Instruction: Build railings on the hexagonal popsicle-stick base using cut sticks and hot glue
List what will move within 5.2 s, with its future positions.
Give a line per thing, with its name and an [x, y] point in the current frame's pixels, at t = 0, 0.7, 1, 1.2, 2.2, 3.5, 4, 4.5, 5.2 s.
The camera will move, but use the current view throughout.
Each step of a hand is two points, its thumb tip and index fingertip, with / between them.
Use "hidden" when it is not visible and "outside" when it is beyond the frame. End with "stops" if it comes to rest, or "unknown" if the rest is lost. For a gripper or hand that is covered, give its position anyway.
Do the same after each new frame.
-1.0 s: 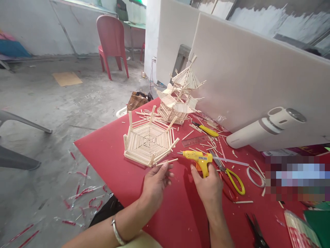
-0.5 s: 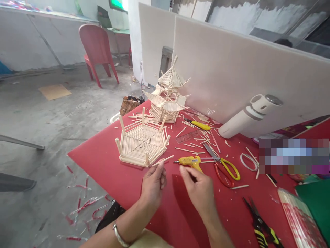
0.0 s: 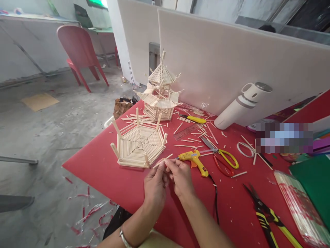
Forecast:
left hand: [165, 163]/[165, 167] [160, 170]/[159, 167] stops
right hand: [166, 159]/[167, 166] [160, 156]/[163, 162] [161, 155]/[165, 161] [161, 153]/[165, 160] stops

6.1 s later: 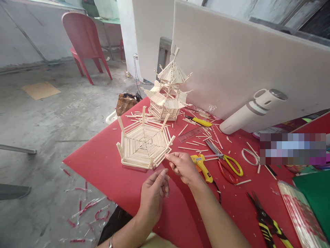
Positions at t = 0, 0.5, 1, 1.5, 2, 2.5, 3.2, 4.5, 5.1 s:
left hand: [166, 172]/[168, 174] [166, 172]/[167, 174] [169, 177]/[171, 179] [170, 183]/[171, 179] [171, 183]/[171, 179] [172, 183]/[171, 179] [171, 183]/[171, 180] [171, 187]/[171, 182] [170, 185]/[169, 178]
right hand: [165, 154]/[170, 161] [170, 159]/[169, 167] [175, 176]/[169, 180] [174, 178]/[168, 184] [174, 178]/[168, 185] [174, 177]/[166, 184] [172, 178]/[167, 184] [171, 180]/[164, 183] [173, 178]/[166, 187]

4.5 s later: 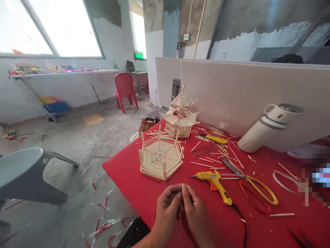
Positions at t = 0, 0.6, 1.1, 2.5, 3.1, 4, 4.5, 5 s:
left hand: [182, 193]/[183, 191] [182, 193]/[182, 188] [182, 193]/[182, 188] [182, 193]/[183, 188] [183, 194]/[183, 189] [175, 199]/[177, 196] [134, 157]/[137, 139] unknown
right hand: [183, 187]/[177, 192] [184, 186]/[179, 195] [185, 185]/[179, 195] [184, 186]/[179, 196] [184, 186]/[180, 197] [182, 187]/[176, 190] [174, 200]/[173, 180] [171, 198]/[178, 172]

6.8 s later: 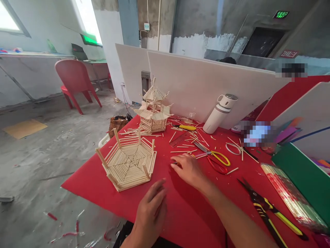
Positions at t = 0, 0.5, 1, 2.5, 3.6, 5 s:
thin wooden stick: [178, 152] [178, 152] [178, 152] [172, 179] [141, 192] [171, 149]
left hand: [162, 201]/[171, 193] [176, 179]/[180, 168] [171, 180]/[176, 176] [165, 176]/[173, 188] [130, 203]/[133, 203] [174, 159]/[174, 159]
right hand: [173, 165]/[170, 160] [206, 156]/[204, 154] [188, 147]/[185, 145] [176, 168]/[173, 171] [140, 191]/[141, 198] [163, 136]/[165, 134]

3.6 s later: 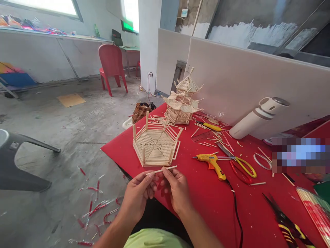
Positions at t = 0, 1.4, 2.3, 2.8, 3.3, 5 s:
thin wooden stick: [162, 170] [192, 142] stops
short wooden stick: hidden [187, 127] [220, 177] [220, 179] [192, 161] [194, 164]
black and yellow snips: [284, 221] [284, 221] [288, 222] [304, 234] hidden [191, 190]
left hand: [156, 175]/[156, 176] [198, 150]/[197, 150] [227, 179]/[217, 177] [225, 182]/[215, 178] [193, 164]/[189, 160] [191, 166]/[188, 166]
right hand: [164, 168]/[162, 175] [186, 127]/[187, 126] [287, 230]/[293, 213] [311, 243]/[294, 222] unknown

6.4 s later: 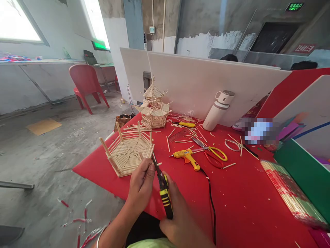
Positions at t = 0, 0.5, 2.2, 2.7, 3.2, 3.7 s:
left hand: [153, 165]/[153, 176] [154, 164]/[152, 173] [157, 161]/[152, 174] [160, 161]/[155, 173] [159, 159]/[155, 172] [156, 164]/[153, 176]
right hand: [167, 222]/[164, 177] [166, 218]/[166, 176] [154, 219]/[157, 187] [153, 216]/[159, 184] unknown

